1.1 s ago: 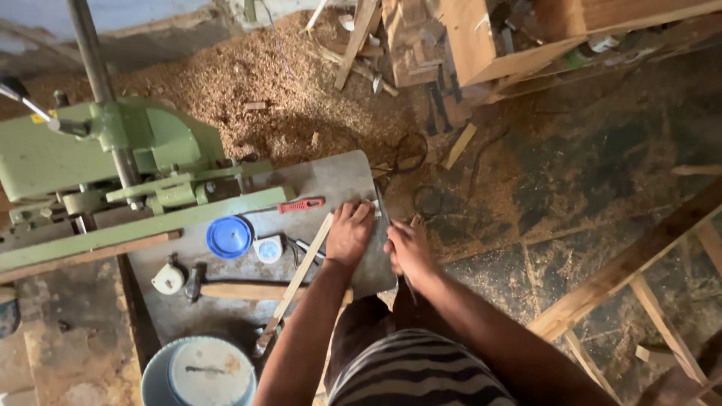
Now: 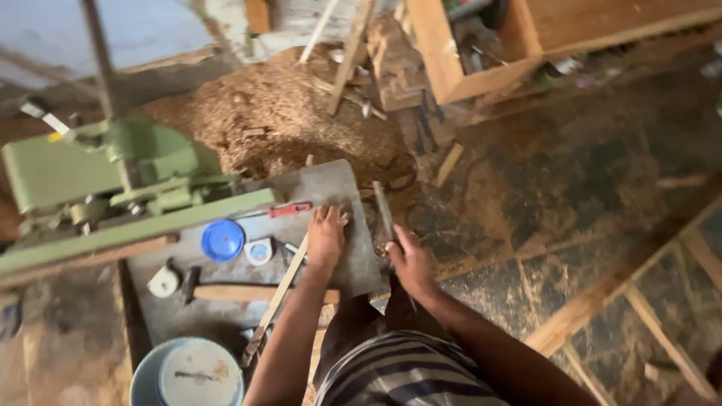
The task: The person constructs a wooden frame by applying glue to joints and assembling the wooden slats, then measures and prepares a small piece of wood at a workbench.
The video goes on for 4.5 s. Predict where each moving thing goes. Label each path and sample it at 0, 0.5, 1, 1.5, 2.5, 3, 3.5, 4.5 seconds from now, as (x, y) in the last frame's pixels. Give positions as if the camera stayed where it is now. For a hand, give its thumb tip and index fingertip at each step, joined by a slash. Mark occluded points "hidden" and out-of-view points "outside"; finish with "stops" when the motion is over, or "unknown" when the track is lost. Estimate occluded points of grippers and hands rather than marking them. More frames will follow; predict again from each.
long metal file: (388, 226) (331, 226) stops
small flat white piece: (344, 217) (310, 231) (364, 234) (450, 220) (467, 241) (478, 235) (472, 248) (493, 235)
left hand: (343, 223)/(341, 203) (309, 237)/(303, 233) (351, 232)/(355, 232) (418, 205)/(430, 207) (450, 203)/(458, 219) (444, 203)/(448, 212) (472, 232)/(471, 236) (489, 249)/(492, 225)
right hand: (390, 242)/(395, 222) (321, 255)/(318, 228) (375, 243)/(373, 235) (462, 230)/(455, 222) (479, 239)/(472, 245) (493, 237)/(486, 236) (482, 250)/(479, 241) (500, 251)/(487, 243)

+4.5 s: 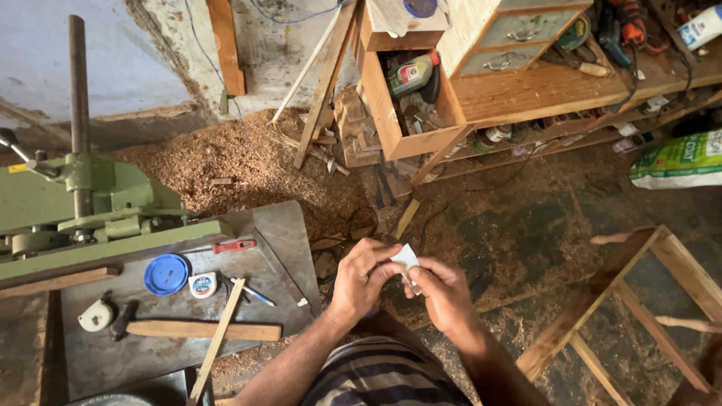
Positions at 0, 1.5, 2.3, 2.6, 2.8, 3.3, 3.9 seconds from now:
long metal file: (282, 271) (277, 259) (327, 270) (320, 273) (315, 273) (319, 270) (317, 266)
small flat white piece: (405, 258) (271, 279) (305, 247) stops
left hand: (399, 269)/(400, 247) (267, 286)/(263, 278) (304, 255)/(308, 238) stops
right hand: (414, 274)/(405, 269) (292, 288)/(302, 265) (333, 273)/(333, 261) (319, 268)/(318, 257) (312, 268)/(313, 256) (318, 263)/(317, 253) (317, 260)/(313, 254)

